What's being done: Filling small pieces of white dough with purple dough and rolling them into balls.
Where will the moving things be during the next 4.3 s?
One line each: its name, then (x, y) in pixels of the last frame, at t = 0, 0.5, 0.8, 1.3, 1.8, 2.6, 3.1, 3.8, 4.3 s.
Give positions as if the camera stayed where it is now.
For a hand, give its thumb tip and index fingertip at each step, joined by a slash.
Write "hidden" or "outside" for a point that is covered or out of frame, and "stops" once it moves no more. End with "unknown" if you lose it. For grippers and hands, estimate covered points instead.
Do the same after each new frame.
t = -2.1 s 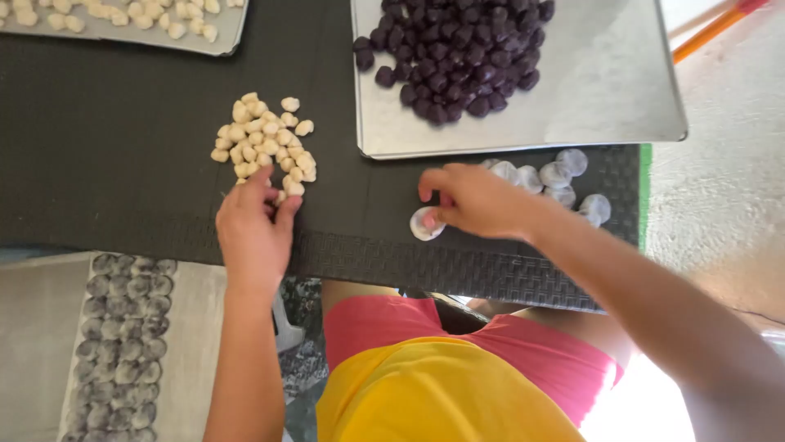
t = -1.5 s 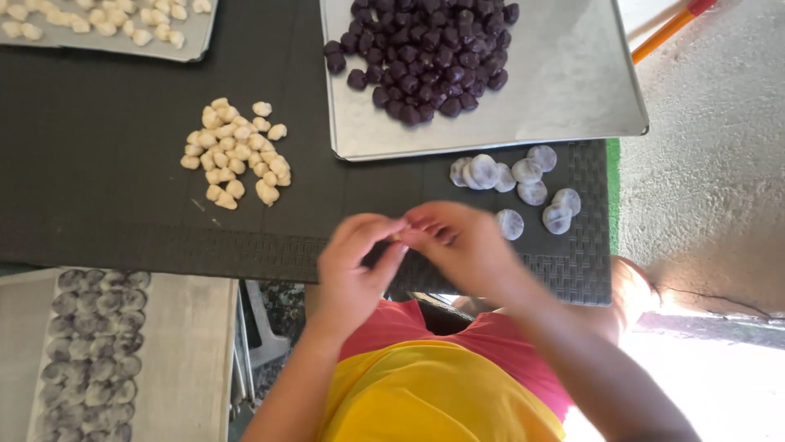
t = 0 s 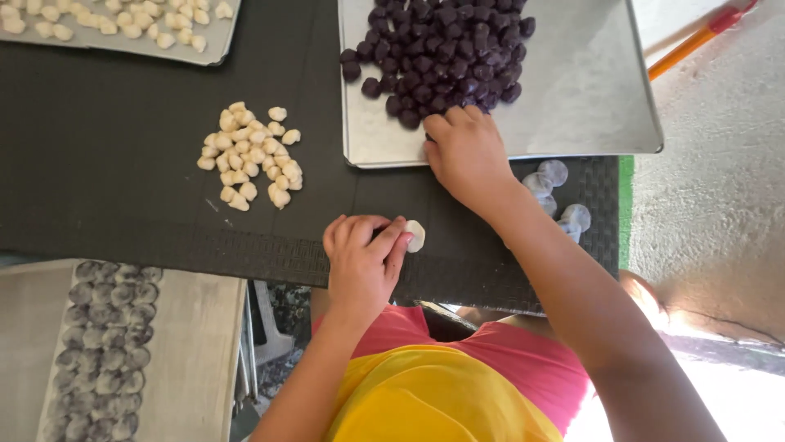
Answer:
white dough piece: (412, 236) (409, 237) (410, 239) (432, 221) (419, 239) (422, 247) (513, 185) stops
white dough piece: hidden hidden hidden hidden hidden (282, 197) (394, 256) (412, 231) (416, 237)
left hand: (409, 238)/(406, 222) (398, 230)/(396, 227) (399, 242)/(406, 228) (433, 236)/(426, 212) (418, 242)/(410, 223) (301, 200)/(274, 189) (388, 261)/(383, 244) (427, 287)/(411, 223) (420, 269)/(409, 228)
right hand: (430, 147)/(430, 132) (422, 253)/(417, 251) (403, 244)/(409, 229) (431, 220)/(427, 214) (429, 239)/(422, 210) (412, 253)/(414, 219) (424, 251)/(438, 235) (412, 269)/(411, 233) (450, 182)/(457, 146)

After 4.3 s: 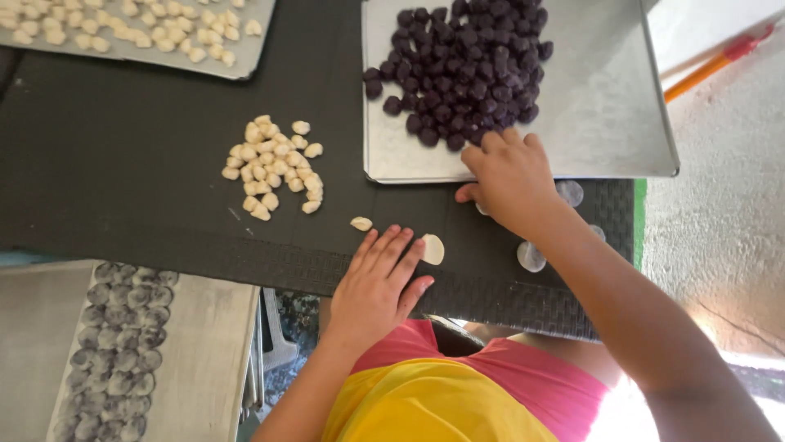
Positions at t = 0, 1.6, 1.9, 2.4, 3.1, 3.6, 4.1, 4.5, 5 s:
metal tray of purple dough balls: (515, 68) (455, 52) (471, 67) (496, 78) (526, 91) (476, 47) (459, 73) (413, 69) (387, 67)
pile of white dough pieces: (272, 163) (272, 163) (272, 163) (277, 173) (273, 183) (267, 188) (247, 179) (257, 200) (257, 200)
white dough piece: hidden hidden hidden hidden hidden (243, 92) (243, 92) (253, 91) (199, 137)
left hand: (434, 283)/(425, 242) (364, 159)/(342, 180) (439, 231)/(464, 268) (329, 158)/(321, 140) (264, 159)/(273, 139) (307, 216)/(290, 191) (304, 212)/(297, 207) (259, 104)/(258, 78) (195, 145)/(198, 136)
right hand: (465, 197)/(472, 163) outside/(640, 21) (567, 97)/(560, 78) unknown

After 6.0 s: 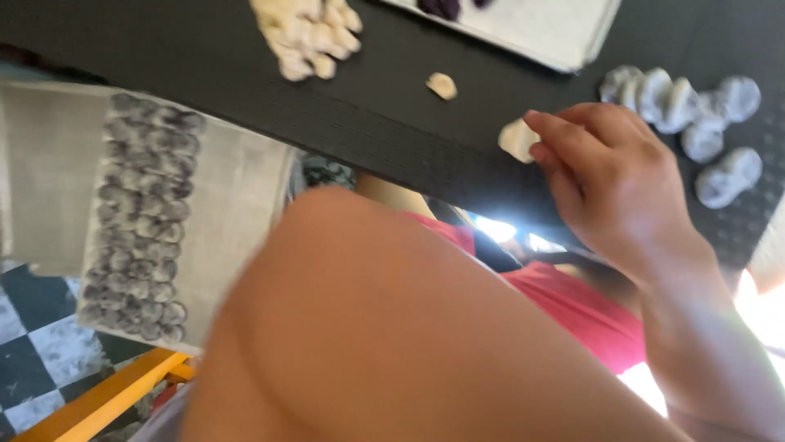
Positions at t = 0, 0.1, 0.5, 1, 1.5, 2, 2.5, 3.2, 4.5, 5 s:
white dough piece: (519, 140) (519, 140) (519, 140) (519, 140) (513, 149) (532, 149) (511, 135) (505, 148) outside outside
white dough piece: (442, 86) (442, 86) (442, 86) (431, 73) (417, 72) stops
purple dough ball: hidden hidden (449, 5) (545, 46) (543, 105) (541, 159) (525, 141) hidden hidden hidden
stack of filled dough rounds: (638, 93) (638, 93) (638, 93) (638, 93) (638, 93) (638, 93) (638, 93) (638, 93) (675, 103) (676, 113)
bunch of filled dough rounds: (718, 114) (718, 114) (718, 114) (718, 114) (718, 114) (718, 114) (718, 114) (718, 114) (719, 119) (734, 123)
left hand: (539, 344)/(534, 355) (531, 332)/(525, 341) (560, 290)/(538, 291) (433, 78)/(432, 65) (523, 137)/(520, 130) (530, 155)/(533, 130) (518, 134)/(524, 118) (522, 153)/(510, 101) (694, 113)/(655, 63) (688, 147)/(709, 90)
right hand: (546, 140)/(532, 114) (548, 108)/(532, 83) (451, 26)/(480, 11) (530, 67)/(538, 9) (522, 164)/(527, 144) (527, 174)/(539, 136) (521, 147)/(516, 125) (508, 138)/(525, 108) (746, 62)/(738, 42) (729, 132)/(723, 95)

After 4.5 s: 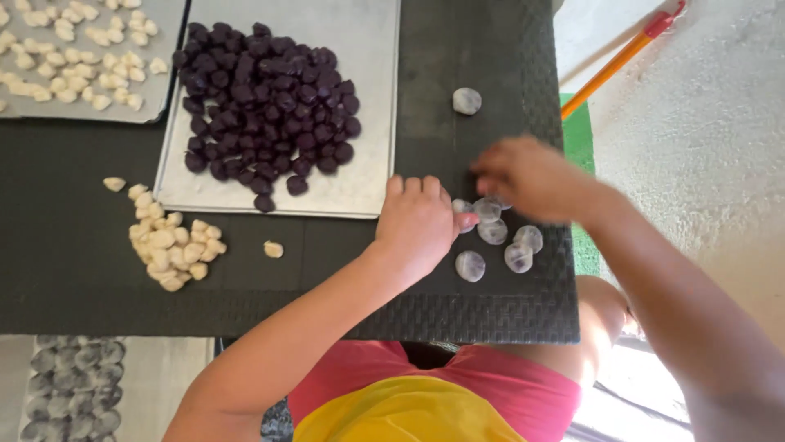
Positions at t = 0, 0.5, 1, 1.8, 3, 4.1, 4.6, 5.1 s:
white dough piece: (272, 249) (272, 249) (272, 249) (272, 249) (371, 262) (337, 273) (345, 277) (347, 286)
purple dough ball: hidden hidden hidden hidden hidden (348, 157) (346, 275) (343, 290)
stack of filled dough rounds: (461, 212) (461, 222) (437, 74) (425, 74) stops
bunch of filled dough rounds: (492, 215) (499, 217) (513, 81) (510, 75) stops
flat filled dough round: (470, 265) (470, 265) (470, 265) (493, 198) (481, 141) stops
pair of filled dough rounds: (522, 249) (522, 249) (522, 249) (529, 260) (496, 151) stops
left hand: (471, 218)/(437, 191) (476, 243)/(470, 203) (447, 52)/(445, 50) (504, 210)/(499, 200) (312, 283)/(310, 260) (351, 321)/(346, 275) (344, 272)/(336, 265) (336, 299)/(329, 271)
right hand: (479, 183)/(475, 169) (489, 229)/(480, 203) (517, 68)/(514, 57) (521, 273)/(522, 245) (369, 273)/(360, 249) (355, 172)/(345, 159) (353, 286)/(346, 267) (350, 291)/(349, 268)

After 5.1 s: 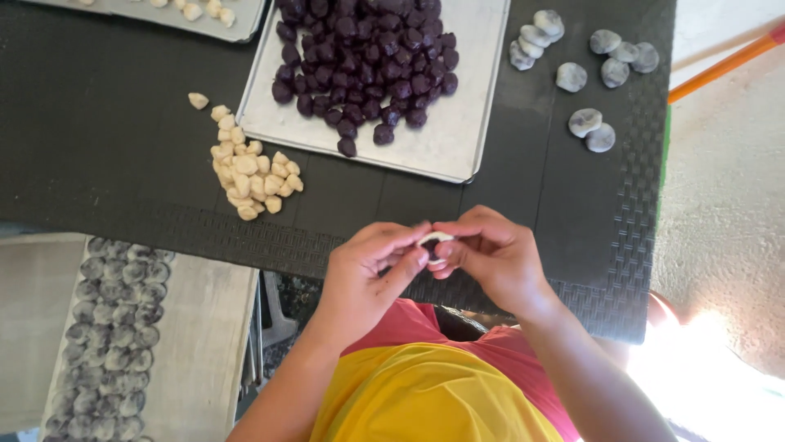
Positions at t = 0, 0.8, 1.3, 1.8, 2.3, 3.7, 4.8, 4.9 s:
white dough piece: (434, 247) (435, 237) (427, 244) (426, 245) (425, 253) (543, 86) stops
white dough piece: hidden hidden hidden hidden (272, 203) (416, 231) (416, 238) (422, 242)
left hand: (426, 257)/(424, 228) (431, 244)/(427, 213) (422, 240)/(427, 230) (392, 231)/(401, 219) (282, 208)/(265, 202) (425, 283)/(417, 221) (418, 247)/(413, 227) (417, 248)/(421, 231)
right hand: (437, 251)/(439, 229) (435, 246)/(443, 207) (431, 243)/(436, 235) (416, 249)/(430, 212) (420, 260)/(426, 237) (424, 251)/(417, 213) (416, 244)/(419, 226) (419, 248)/(423, 231)

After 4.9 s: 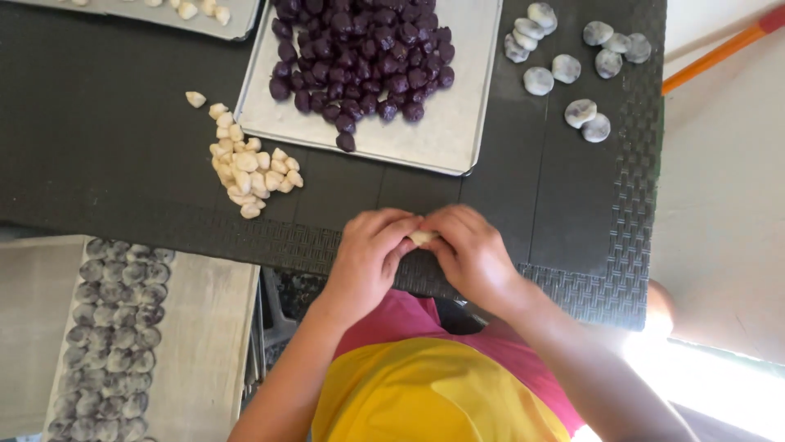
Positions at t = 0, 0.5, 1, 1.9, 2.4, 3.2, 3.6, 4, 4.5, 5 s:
white dough piece: (422, 237) (432, 213) (427, 224) (420, 229) (570, 75) stops
purple dough ball: (346, 142) (346, 142) (346, 142) (346, 142) (346, 142) (346, 142) (346, 142) (330, 139) (414, 217) hidden
left hand: (418, 242)/(422, 225) (441, 227)/(434, 200) (425, 226)/(423, 216) (311, 193)/(308, 182) (404, 222)/(404, 191) (369, 178)/(353, 164) (372, 160)/(351, 153) (352, 141)/(334, 132) (404, 216)/(402, 209) (408, 229)/(410, 212)
right hand: (420, 243)/(423, 226) (440, 213)/(437, 206) (432, 224)/(426, 201) (418, 227)/(420, 211) (512, 140)/(515, 133) (412, 254)/(413, 212) (421, 214)/(427, 176) (444, 202)/(446, 177) (413, 223)/(417, 213) (407, 233)/(411, 218)

